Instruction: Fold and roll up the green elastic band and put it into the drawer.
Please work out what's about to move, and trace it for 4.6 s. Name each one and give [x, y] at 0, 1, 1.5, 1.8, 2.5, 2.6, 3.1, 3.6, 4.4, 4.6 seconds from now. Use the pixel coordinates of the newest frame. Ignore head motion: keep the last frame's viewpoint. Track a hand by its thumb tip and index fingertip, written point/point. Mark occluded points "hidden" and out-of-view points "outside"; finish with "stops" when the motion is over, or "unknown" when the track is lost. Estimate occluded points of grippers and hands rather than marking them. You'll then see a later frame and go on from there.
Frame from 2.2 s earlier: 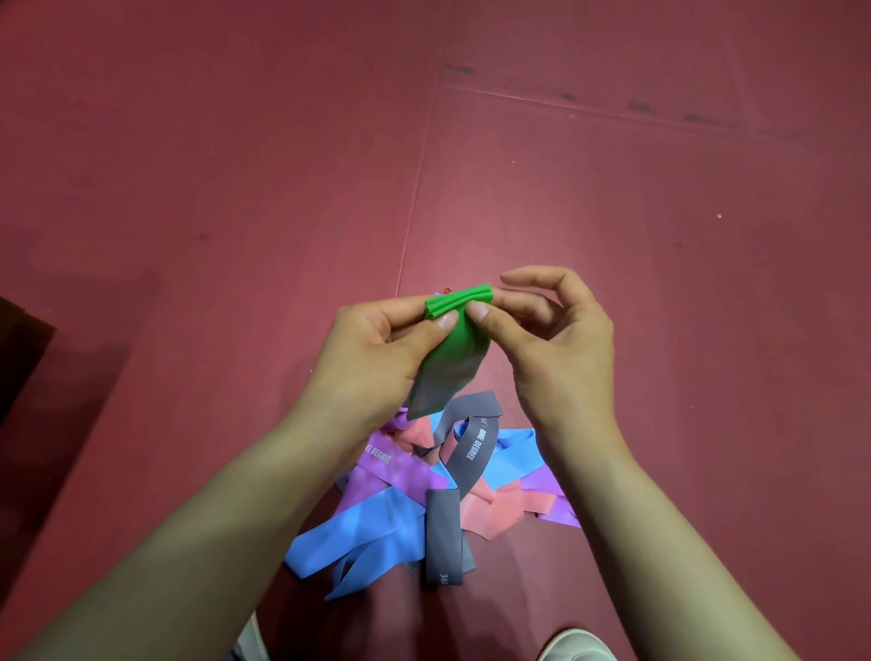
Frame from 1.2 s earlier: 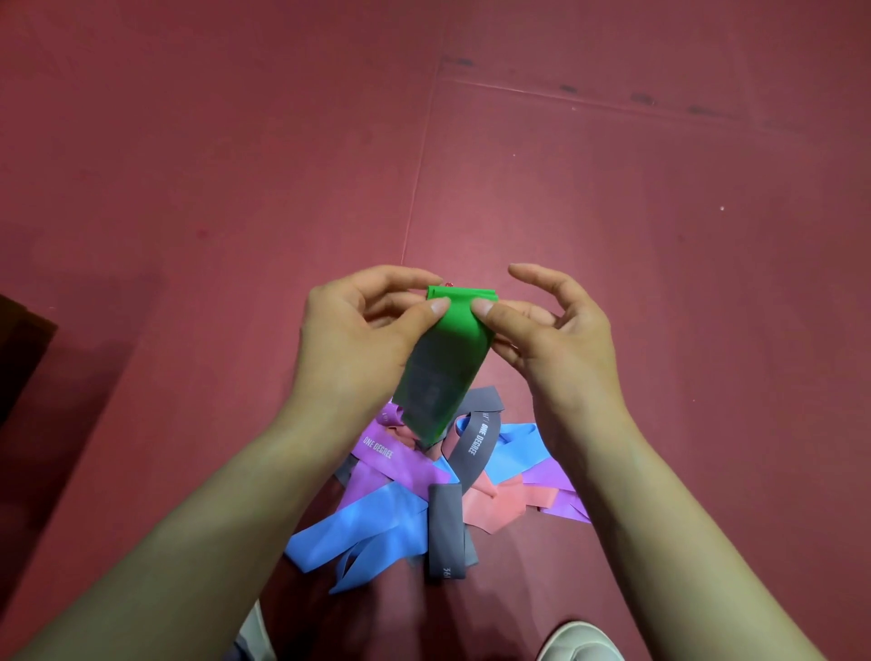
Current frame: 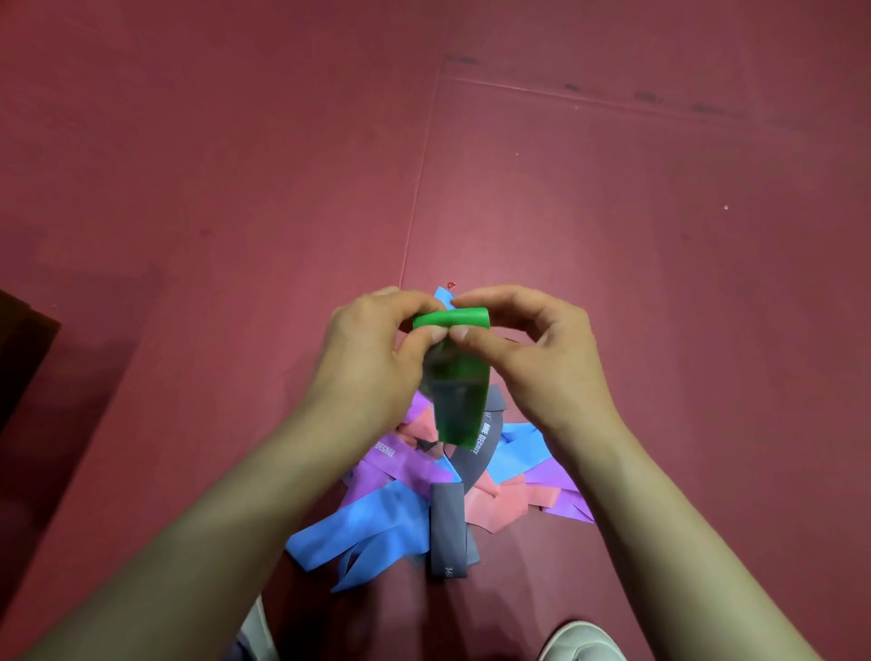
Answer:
stack of green elastic bands: [456, 373] [462, 344] [455, 327] [466, 338] [448, 320] [456, 335] [457, 324] [429, 316] [445, 320] [449, 315]
left hand: [435, 325]/[455, 318] [456, 311]/[463, 263] [439, 288]/[446, 264] [452, 302]/[447, 263] [437, 272]/[440, 273] [451, 290]/[454, 273] [442, 286]/[448, 303] [497, 304]/[458, 313] [495, 326]/[422, 272] [500, 324]/[440, 295]
right hand: [450, 334]/[451, 302] [488, 279]/[488, 279] [472, 297]/[473, 287] [488, 278]/[493, 268] [470, 283]/[479, 318] [485, 270]/[501, 324] [458, 307]/[487, 306] [447, 344]/[466, 339] [456, 352]/[442, 302] [459, 346]/[445, 301]

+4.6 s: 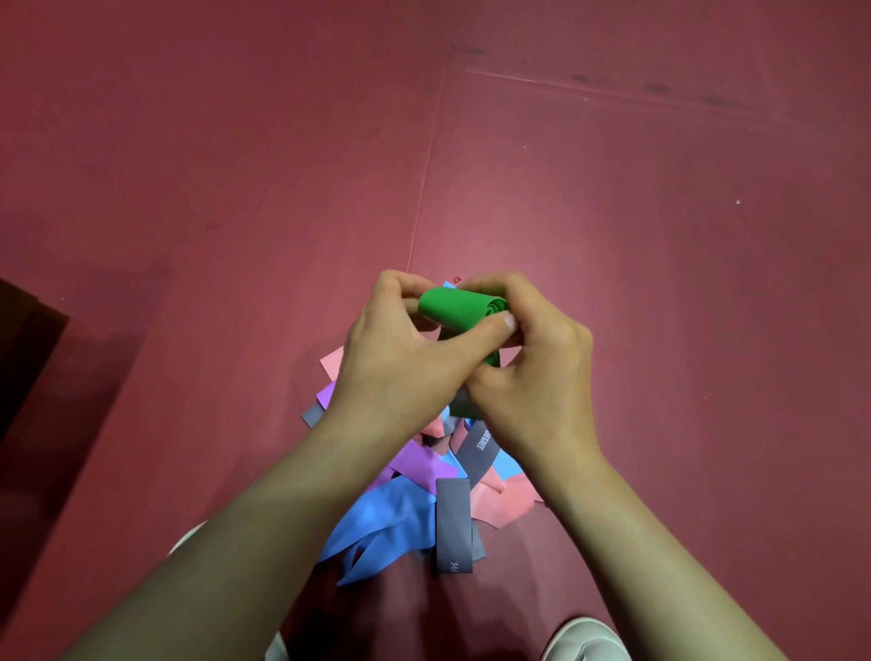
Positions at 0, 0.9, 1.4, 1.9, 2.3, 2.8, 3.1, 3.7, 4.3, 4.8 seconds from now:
stack of green elastic bands: [460, 311] [440, 280] [443, 280] [454, 290] [450, 284] [443, 293] [441, 295] [450, 296] [474, 326] [496, 358]
left hand: [512, 319]/[451, 290] [488, 279]/[451, 263] [496, 275]/[448, 252] [519, 307]/[471, 270] [506, 287]/[454, 249] [499, 305]/[463, 286] [509, 301]/[467, 289] [514, 312]/[480, 295] [419, 211]/[441, 257] [471, 253]/[508, 259]
right hand: [469, 342]/[456, 296] [461, 331]/[451, 322] [471, 333]/[468, 332] [453, 312]/[459, 289] [473, 313]/[458, 314] [478, 321]/[452, 281] [474, 320]/[453, 282] [478, 323]/[455, 310] [477, 303]/[475, 320] [486, 299]/[465, 304]

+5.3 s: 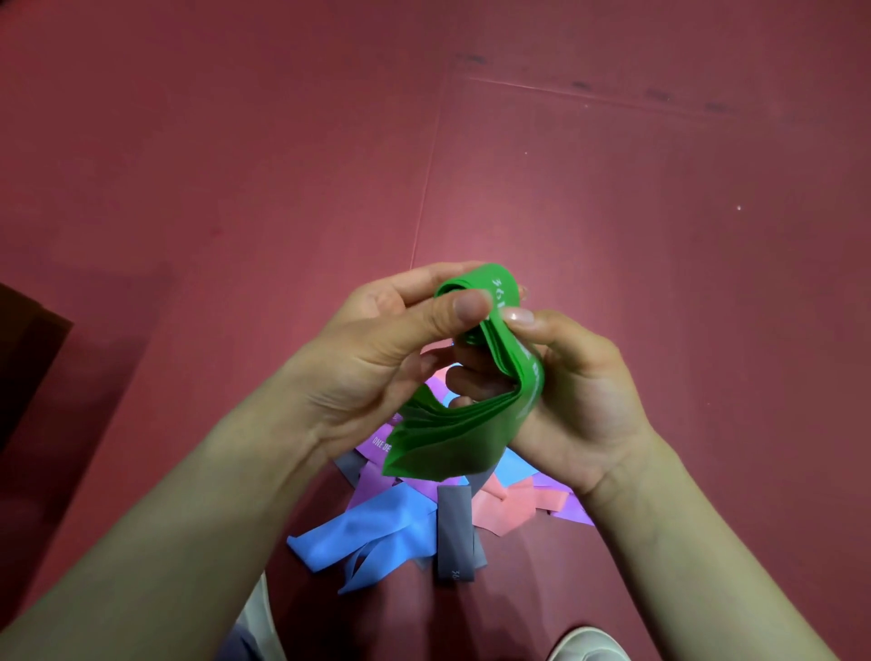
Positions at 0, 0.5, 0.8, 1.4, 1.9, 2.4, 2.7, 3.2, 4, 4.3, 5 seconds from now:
stack of green elastic bands: [506, 365] [486, 366] [477, 357] [478, 363] [475, 371] [483, 365] [482, 330] [475, 335] [478, 339] [469, 330] [478, 314]
left hand: [484, 307]/[509, 283] [491, 299]/[507, 289] [481, 288]/[505, 282] [512, 276]/[521, 289] [512, 283]/[528, 290] [505, 247]/[498, 269] [462, 293]/[474, 276] [465, 311]/[468, 264] [470, 319]/[457, 250] [462, 306]/[466, 265] [470, 293]/[474, 261]
right hand: [484, 313]/[467, 317] [487, 317]/[436, 319] [487, 301]/[453, 294] [488, 295]/[458, 298] [486, 297]/[458, 304] [477, 298]/[470, 307] [481, 304]/[509, 329] [470, 319]/[481, 314] [482, 308]/[494, 278] [480, 316]/[482, 280] [494, 298]/[489, 270]

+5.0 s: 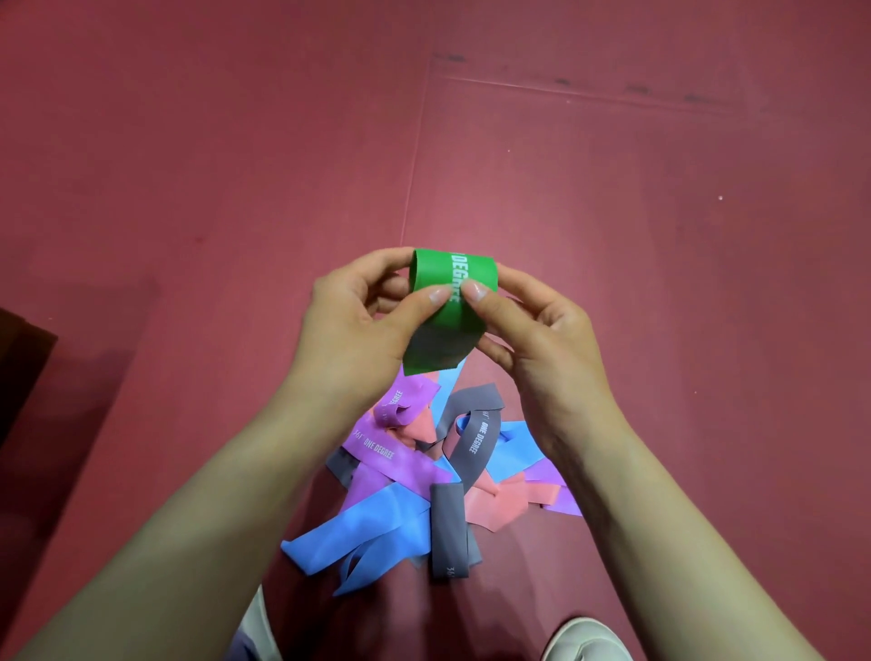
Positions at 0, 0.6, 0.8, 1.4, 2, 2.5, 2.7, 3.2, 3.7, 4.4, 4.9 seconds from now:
stack of green elastic bands: [450, 311] [452, 311] [464, 314] [459, 314] [454, 306] [465, 317] [454, 320] [444, 305] [443, 339] [470, 313] [459, 302]
left hand: [442, 290]/[444, 258] [456, 268]/[441, 267] [454, 304]/[440, 254] [451, 264]/[440, 284] [447, 266]/[446, 287] [468, 250]/[454, 302] [457, 286]/[448, 311] [461, 273]/[440, 289] [453, 330]/[441, 345] [472, 276]/[474, 273] [492, 321]/[475, 278]
right hand: [465, 294]/[461, 267] [468, 289]/[464, 275] [482, 274]/[468, 293] [469, 286]/[465, 272] [454, 289]/[469, 261] [428, 331]/[455, 292] [421, 333]/[442, 292] [441, 326]/[449, 328] [418, 375]/[444, 299] [465, 290]/[456, 323] [469, 288]/[449, 324]

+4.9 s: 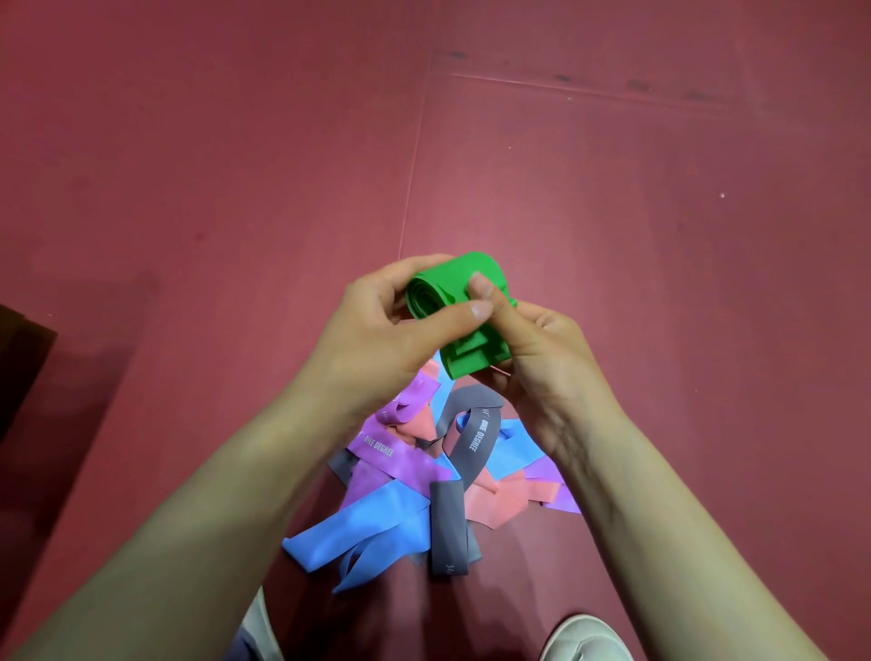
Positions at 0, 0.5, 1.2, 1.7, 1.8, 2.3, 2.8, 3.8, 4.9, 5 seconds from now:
stack of green elastic bands: [459, 298] [450, 307] [441, 307] [463, 325] [467, 325] [465, 336] [454, 365] [455, 344] [472, 306] [470, 315]
left hand: [492, 317]/[475, 275] [474, 310]/[430, 279] [429, 238]/[429, 290] [439, 290]/[458, 306] [442, 287]/[458, 310] [449, 286]/[476, 314] [448, 308]/[474, 315] [433, 283]/[457, 293] [448, 295]/[463, 308] [448, 294]/[459, 309]
right hand: [469, 284]/[449, 321] [464, 281]/[457, 296] [457, 308]/[441, 288] [467, 293]/[456, 296] [471, 294]/[459, 296] [481, 292]/[471, 290] [490, 287]/[482, 269] [472, 300]/[467, 278] [484, 299]/[481, 274] [485, 297]/[483, 271]

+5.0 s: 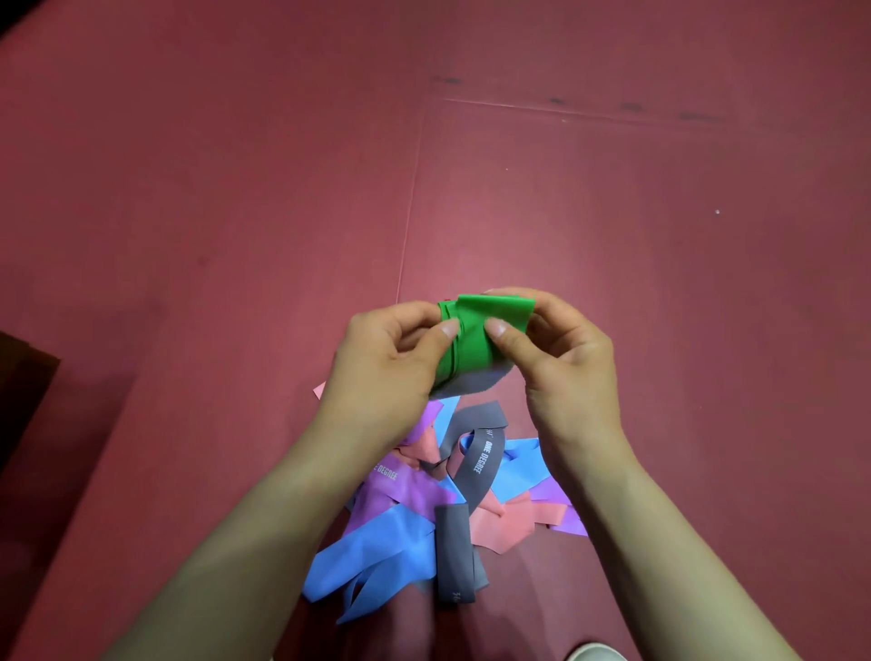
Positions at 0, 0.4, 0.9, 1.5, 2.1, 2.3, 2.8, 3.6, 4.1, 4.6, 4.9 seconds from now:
stack of green elastic bands: [474, 345] [465, 393] [474, 346] [458, 360] [443, 353] [449, 345] [451, 390] [454, 383] [467, 351] [458, 366] [459, 346]
left hand: [452, 324]/[463, 338] [433, 321]/[461, 314] [454, 327]/[474, 323] [449, 330]/[417, 300] [435, 322]/[470, 293] [425, 319]/[459, 295] [449, 327]/[447, 308] [425, 318]/[448, 308] [437, 311]/[464, 307] [434, 311]/[445, 313] [432, 303]/[451, 305]
right hand: [488, 326]/[486, 302] [475, 341]/[476, 327] [483, 326]/[497, 285] [470, 331]/[483, 324] [476, 321]/[489, 312] [471, 327]/[498, 281] [488, 316]/[497, 288] [484, 321]/[487, 308] [490, 321]/[494, 306] [484, 316]/[503, 313] [485, 313]/[502, 316]

